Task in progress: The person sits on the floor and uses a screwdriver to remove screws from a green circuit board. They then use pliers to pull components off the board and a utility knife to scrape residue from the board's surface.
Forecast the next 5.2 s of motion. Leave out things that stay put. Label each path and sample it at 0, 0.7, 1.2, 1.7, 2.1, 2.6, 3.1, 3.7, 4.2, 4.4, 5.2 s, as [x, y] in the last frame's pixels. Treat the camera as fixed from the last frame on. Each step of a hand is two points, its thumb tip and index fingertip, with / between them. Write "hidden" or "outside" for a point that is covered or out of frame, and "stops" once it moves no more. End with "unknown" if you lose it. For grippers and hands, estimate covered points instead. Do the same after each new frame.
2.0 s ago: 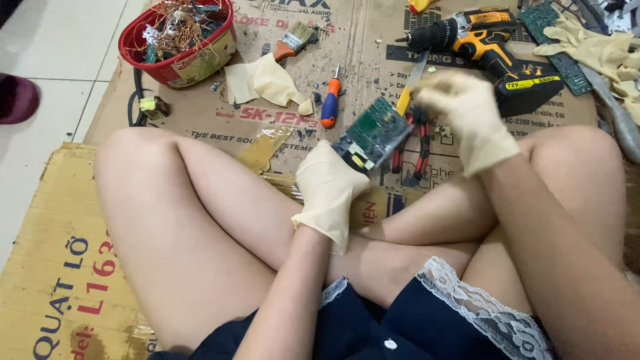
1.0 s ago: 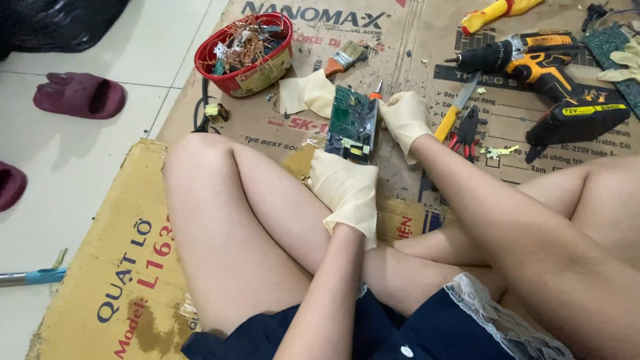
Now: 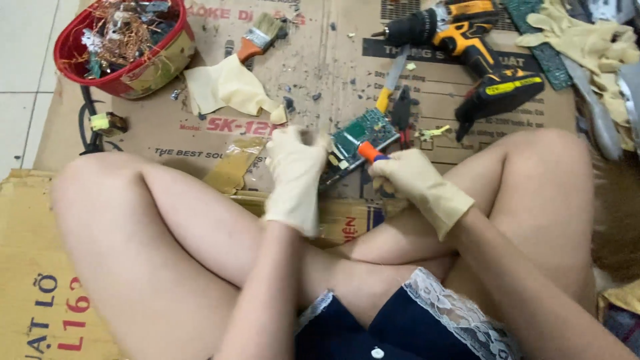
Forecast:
green circuit board: [356, 145] [364, 141] [365, 135] [364, 132] [363, 131] [365, 132] [371, 135] [374, 137] stops
orange and blue screwdriver: [372, 154] [388, 139] [384, 134] [365, 134] [360, 134] [349, 141] [355, 155] [370, 160] [374, 162] [371, 154] [449, 117]
left hand: [326, 136]/[306, 137] [311, 119]/[305, 124] [316, 120]/[310, 131] [316, 119]/[311, 128] [315, 120]/[311, 129] [321, 125]/[314, 129] [322, 123]/[314, 123] [328, 124]/[316, 124] [330, 125]/[315, 124] [332, 127]/[316, 126] [334, 122]/[313, 121]
right hand: [369, 172]/[375, 181] [395, 146]/[391, 162] [385, 137]/[379, 156] [370, 143]/[367, 159] [368, 145]/[372, 157] [353, 150]/[362, 155] [351, 168]/[365, 170] [366, 163]/[379, 174] [369, 168]/[381, 178] [366, 156]/[375, 164] [441, 141]/[447, 138]

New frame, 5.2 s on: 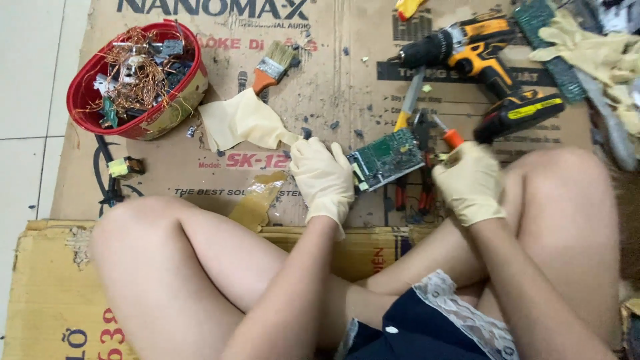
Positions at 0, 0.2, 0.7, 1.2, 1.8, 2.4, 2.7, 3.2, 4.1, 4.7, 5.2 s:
green circuit board: [382, 161] [380, 161] [383, 152] [357, 142] [359, 155] [359, 159] [369, 168] [375, 181] [401, 167] [364, 174] [369, 194]
orange and blue screwdriver: [454, 141] [447, 148] [466, 155] [469, 173] [472, 202] stops
red and black pliers: [417, 164] [417, 164] [417, 164] [488, 147] [406, 164] [401, 173] [420, 168] [409, 178] [392, 256] [430, 222] [417, 264]
left hand: [339, 148]/[319, 146] [340, 144]/[321, 151] [355, 199]/[327, 165] [334, 181]/[305, 165] [317, 181]/[317, 163] [322, 173]/[321, 163] [339, 173]/[334, 169] [337, 173]/[341, 178] [341, 193]/[330, 172] [357, 182]/[348, 155] [360, 177]/[360, 166]
right hand: [446, 164]/[452, 160] [416, 182]/[427, 177] [429, 156]/[435, 159] [475, 171]/[466, 166] [420, 198]/[431, 188] [421, 203]/[437, 170] [422, 184]/[437, 164] [415, 201]/[417, 193] [383, 265]/[369, 251] [417, 267]/[409, 246] [418, 296]/[411, 296]

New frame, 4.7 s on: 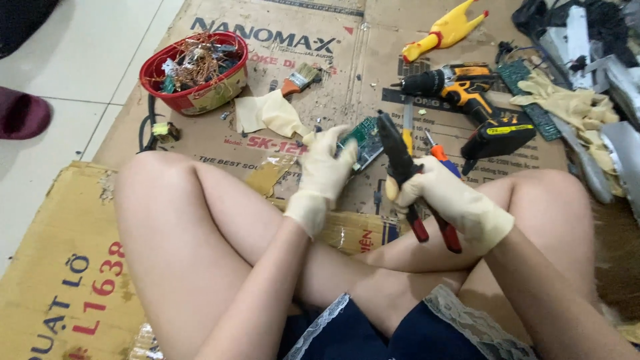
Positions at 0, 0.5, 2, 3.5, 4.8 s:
green circuit board: [360, 146] [361, 150] [357, 148] [340, 192] [334, 189]
orange and blue screwdriver: [443, 160] [443, 160] [428, 151] [380, 170] [363, 170]
red and black pliers: [412, 180] [401, 207] [411, 151] stops
left hand: [353, 145]/[348, 128] [354, 129]/[355, 127] [341, 181]/[326, 161] [330, 139]/[320, 135] [329, 146]/[321, 142]
right hand: [397, 209]/[392, 194] [395, 222]/[389, 224] [437, 145]/[430, 143] [375, 172]/[372, 185] [358, 177]/[369, 187]

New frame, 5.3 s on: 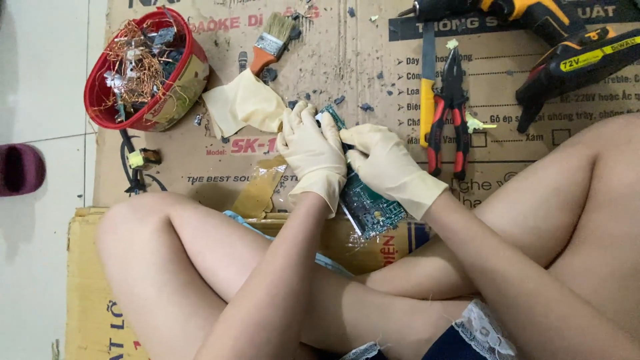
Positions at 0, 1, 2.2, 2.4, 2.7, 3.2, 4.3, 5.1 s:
green circuit board: [358, 180] [356, 178] [353, 178] [352, 178] [350, 178] [350, 179] [345, 182] [349, 170]
orange and blue screwdriver: [350, 147] hidden [391, 167] [385, 174] [384, 186] [383, 181] [360, 165] [358, 182]
right hand: [347, 152]/[335, 138] [345, 136]/[343, 129] [392, 184]/[401, 183] [386, 178]/[390, 199] [389, 172]/[376, 201] [382, 168]/[377, 195] [356, 153]/[368, 181] [359, 181]/[368, 198]

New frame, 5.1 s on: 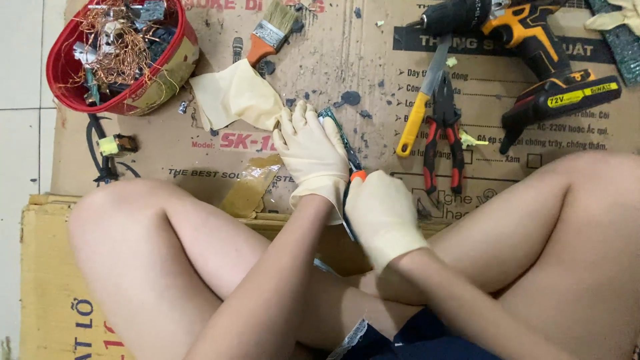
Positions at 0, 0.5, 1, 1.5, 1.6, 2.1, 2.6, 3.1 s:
green circuit board: [348, 165] [357, 180] [358, 180] [357, 181] [356, 181] [352, 180] stops
orange and blue screwdriver: [359, 178] [410, 148] [386, 175] [382, 180] [382, 179] [372, 183] [373, 181] [370, 187]
left hand: [330, 119]/[310, 104] [333, 122]/[315, 110] [335, 125]/[320, 114] stops
right hand: [361, 178]/[367, 194] [409, 149]/[419, 169] [387, 183]/[388, 177] [380, 185]/[386, 179] [378, 183]/[385, 173] [366, 191]/[370, 193] [367, 186]/[373, 190] [365, 191]/[369, 193]

